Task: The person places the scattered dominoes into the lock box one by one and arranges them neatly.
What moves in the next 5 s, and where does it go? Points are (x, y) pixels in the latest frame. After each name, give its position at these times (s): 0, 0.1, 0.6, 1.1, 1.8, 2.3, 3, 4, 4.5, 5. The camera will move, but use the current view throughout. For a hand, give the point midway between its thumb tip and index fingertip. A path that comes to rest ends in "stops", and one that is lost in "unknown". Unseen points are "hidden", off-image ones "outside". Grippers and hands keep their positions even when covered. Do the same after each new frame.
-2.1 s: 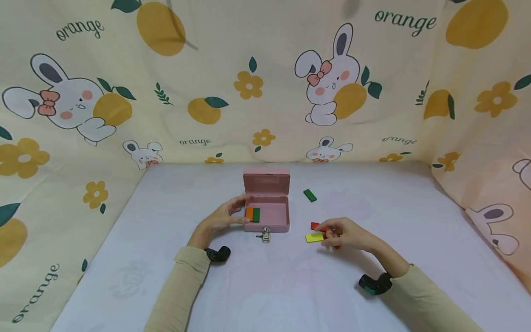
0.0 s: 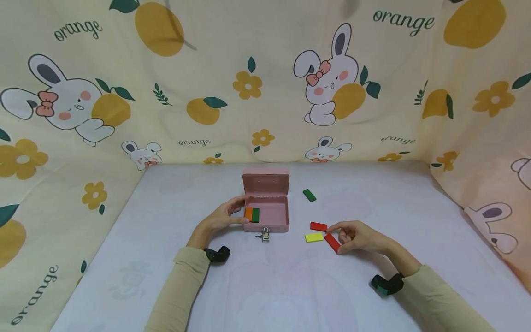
red domino: (333, 243) (333, 243) (333, 243) (333, 243) (332, 241) (331, 239) (329, 234) (323, 227) (320, 224) (318, 221)
right hand: (337, 241) (338, 241) (338, 241) (338, 241) (339, 240) (338, 238) (336, 234) (329, 228) (327, 224) (324, 221)

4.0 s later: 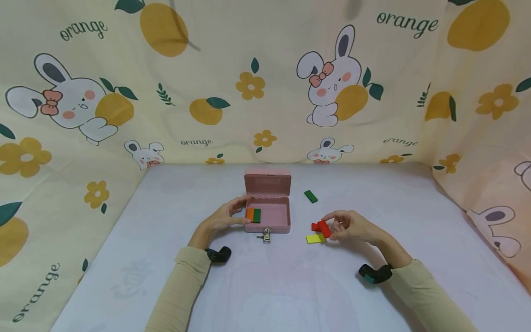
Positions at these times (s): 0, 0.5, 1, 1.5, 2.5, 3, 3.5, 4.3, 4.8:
red domino: (324, 229) (322, 225) (320, 222) (314, 217) (302, 211) (298, 209) (294, 209) (287, 209) (283, 210)
right hand: (331, 229) (328, 226) (326, 222) (320, 217) (309, 212) (305, 211) (301, 210) (294, 210) (290, 212)

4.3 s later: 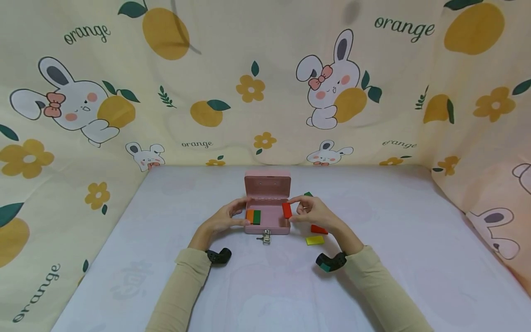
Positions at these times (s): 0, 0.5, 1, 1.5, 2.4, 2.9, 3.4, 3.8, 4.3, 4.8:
red domino: (287, 210) (283, 212) (280, 212) (275, 211) (267, 211) (264, 212) (264, 215) stops
right hand: (293, 211) (289, 213) (286, 212) (281, 211) (273, 211) (268, 212) stops

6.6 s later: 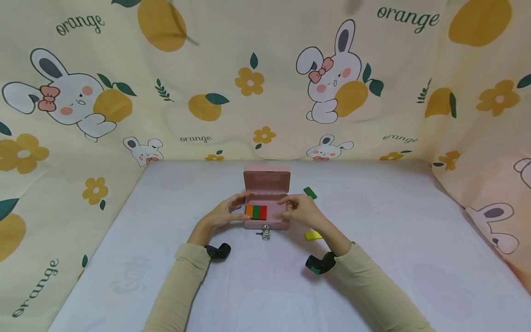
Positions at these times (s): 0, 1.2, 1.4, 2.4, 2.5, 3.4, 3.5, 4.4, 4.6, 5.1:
right hand: (285, 209) (302, 204) (304, 202) (315, 195) stops

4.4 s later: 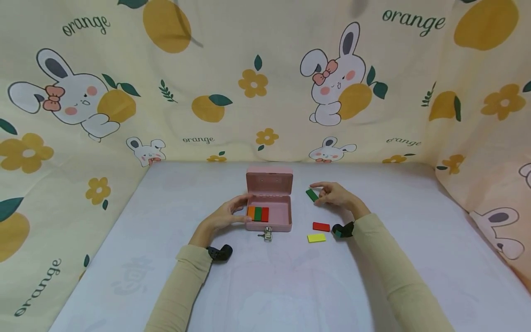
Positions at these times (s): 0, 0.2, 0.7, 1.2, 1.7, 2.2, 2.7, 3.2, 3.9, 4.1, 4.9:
right hand: (317, 194) (317, 195) (318, 197) (318, 197) (318, 197) (318, 196) (318, 196) (318, 198) (314, 199) (313, 200) (307, 202)

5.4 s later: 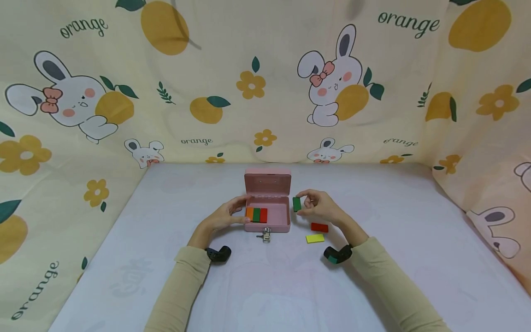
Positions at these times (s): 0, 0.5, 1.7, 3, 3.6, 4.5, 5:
green domino: (296, 204) (293, 205) (283, 208) (277, 211) (273, 213) stops
right hand: (302, 206) (298, 207) (287, 209) (279, 212) (277, 214) stops

